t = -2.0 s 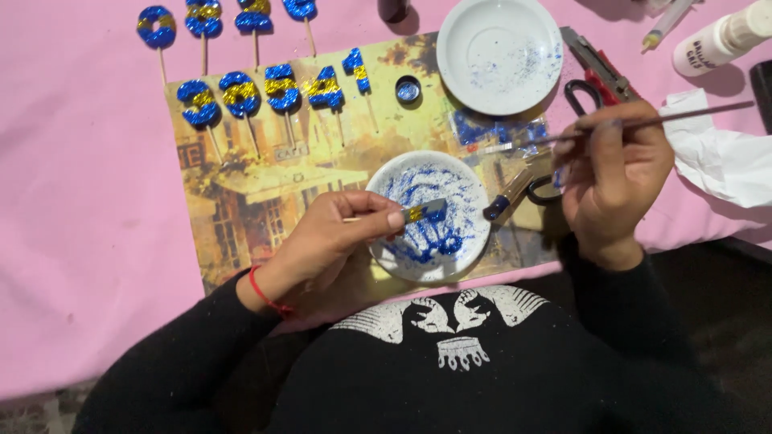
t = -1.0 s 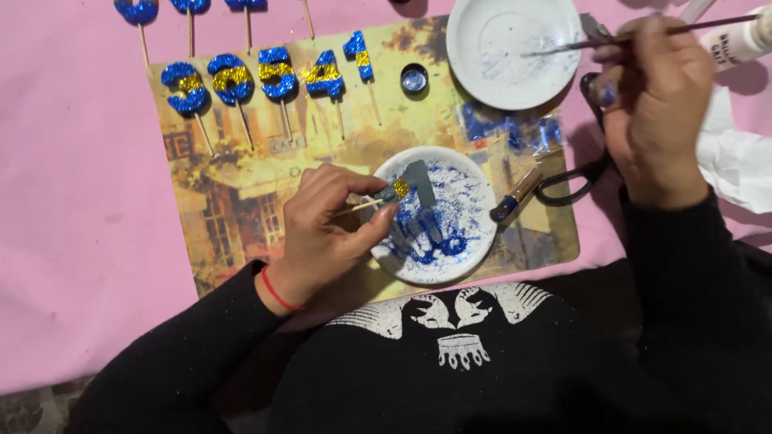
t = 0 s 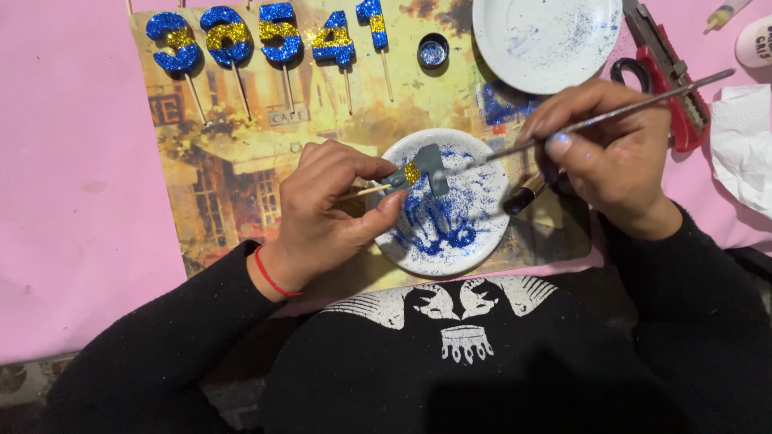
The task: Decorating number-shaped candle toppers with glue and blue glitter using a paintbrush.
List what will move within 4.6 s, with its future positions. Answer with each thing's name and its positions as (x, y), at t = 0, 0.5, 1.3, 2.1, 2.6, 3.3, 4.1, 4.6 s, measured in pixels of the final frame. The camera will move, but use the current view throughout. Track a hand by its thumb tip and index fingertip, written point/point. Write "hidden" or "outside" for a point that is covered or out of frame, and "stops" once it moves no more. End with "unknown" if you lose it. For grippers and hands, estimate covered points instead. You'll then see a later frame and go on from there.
number seven candle topper: (422, 166) (417, 215) (457, 165) (437, 165) (432, 158) stops
long thin paintbrush: (587, 122) (547, 126) (609, 92) (610, 128) (590, 121) (584, 104) (578, 108) (578, 104)
left hand: (406, 191)/(388, 178) (395, 228)/(392, 217) (441, 197)/(426, 179) (417, 187)/(400, 174) (413, 184)/(397, 171) (416, 185)/(396, 170) (417, 187)/(400, 170) (413, 180)/(396, 167)
right hand: (547, 137)/(543, 128) (549, 126)/(537, 128) (597, 96)/(581, 92) (569, 140)/(571, 127) (564, 121)/(559, 118) (577, 101)/(559, 110) (562, 118)/(546, 111) (567, 96)/(561, 110)

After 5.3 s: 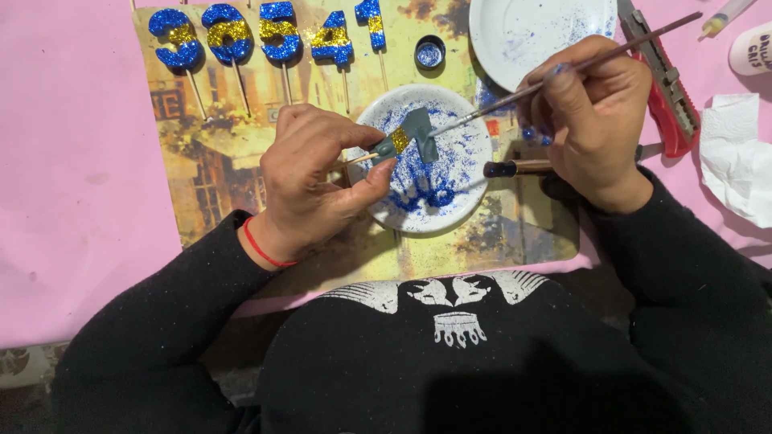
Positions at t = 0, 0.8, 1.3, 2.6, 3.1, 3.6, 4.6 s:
long thin paintbrush: (564, 75) (562, 67) (544, 75) (596, 5) (617, 16) (579, 118) (576, 124)
right hand: (550, 72)/(536, 81) (551, 65)/(535, 68) (531, 80)/(526, 75) outside outside/(615, 22) (541, 123)/(541, 112) (532, 124)/(530, 120)

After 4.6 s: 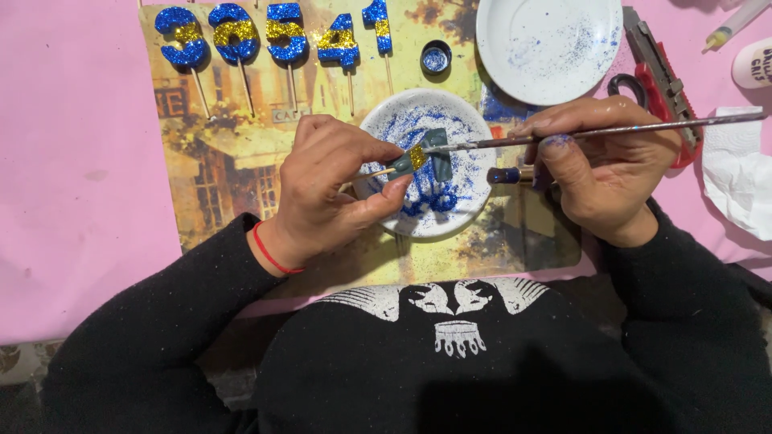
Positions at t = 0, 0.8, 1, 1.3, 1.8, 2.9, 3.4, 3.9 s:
long thin paintbrush: (594, 133) (602, 128) (606, 126) (602, 126) (608, 117) (618, 117) (607, 123) (617, 121)
right hand: (549, 131)/(546, 126) (553, 126)/(550, 120) (562, 121)/(557, 115) (547, 125)/(550, 118) (561, 111)/(558, 107) (574, 115)/(565, 111) (555, 121)/(552, 116) (574, 119)/(565, 116)

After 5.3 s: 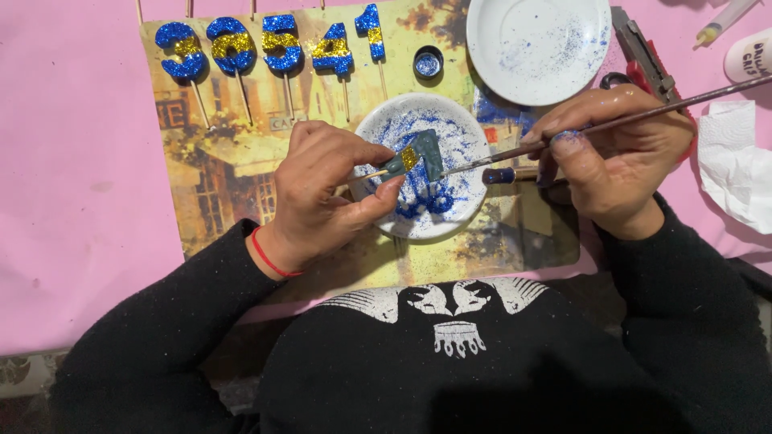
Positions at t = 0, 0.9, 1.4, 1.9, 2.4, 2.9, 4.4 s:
number seven candle topper: (420, 149) (418, 145) (414, 123) (424, 130) (408, 115) (401, 100) (394, 118)
long thin paintbrush: (606, 127) (667, 77) outside (602, 7) (556, 46) stops
left hand: (403, 173)/(385, 162) (398, 169)/(385, 156) (382, 156)/(386, 129) (389, 156)/(395, 130) (370, 137)/(373, 111) (366, 120)/(365, 100) (372, 123)/(367, 111)
right hand: (556, 127)/(549, 123) (669, 44)/(640, 63) outside outside outside/(691, 35) (427, 163)/(461, 147) (438, 186)/(434, 189)

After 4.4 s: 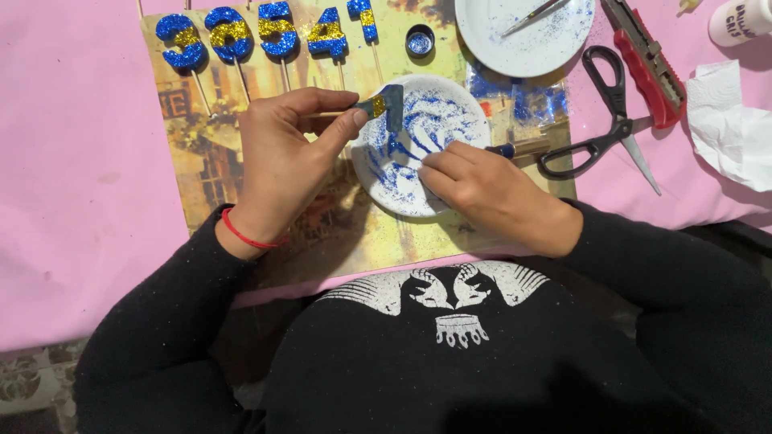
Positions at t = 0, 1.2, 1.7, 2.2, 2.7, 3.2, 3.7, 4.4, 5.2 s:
number seven candle topper: (387, 105) (403, 133) (399, 135) (384, 119) (388, 125) (397, 137) (398, 141) (398, 140) (399, 135)
left hand: (366, 111)/(360, 100) (383, 135)/(378, 131) (390, 150)/(389, 135) (368, 120)/(365, 117) (375, 129)/(372, 127) (378, 133)/(374, 129) (382, 137)/(378, 136) (380, 137)/(377, 134) (381, 132)/(380, 127)
right hand: (435, 174)/(431, 177) (448, 135)/(436, 110) (458, 178)/(427, 145) (444, 185)/(401, 160) (437, 180)/(422, 164) (436, 151)/(418, 153) (426, 134)/(418, 134) (445, 151)/(435, 133) (431, 191)/(425, 191)

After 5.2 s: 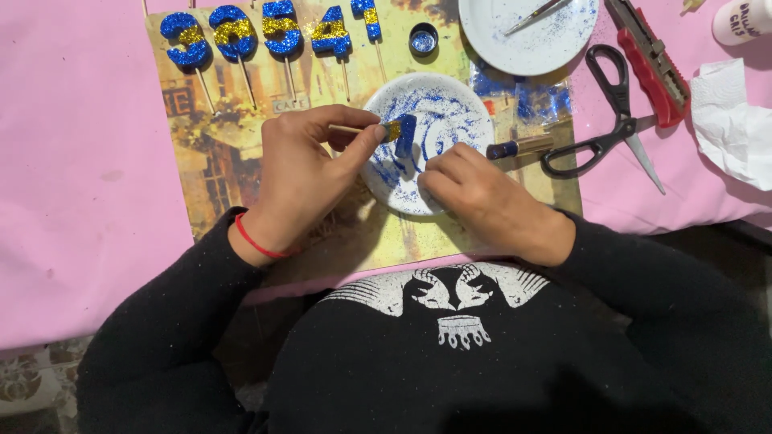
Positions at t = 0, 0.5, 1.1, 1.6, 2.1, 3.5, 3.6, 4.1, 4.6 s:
left hand: (384, 127)/(383, 123) (382, 134)/(385, 126) (388, 133)/(386, 134) (394, 153)/(397, 141) (385, 125)/(383, 122) (379, 117)/(378, 112) stops
right hand: (434, 187)/(428, 187) (430, 125)/(427, 146) (448, 129)/(435, 122) (458, 182)/(434, 151) (434, 204)/(418, 193) (460, 197)/(426, 168) (457, 193)/(421, 162) (429, 185)/(418, 179) (427, 149)/(410, 156)

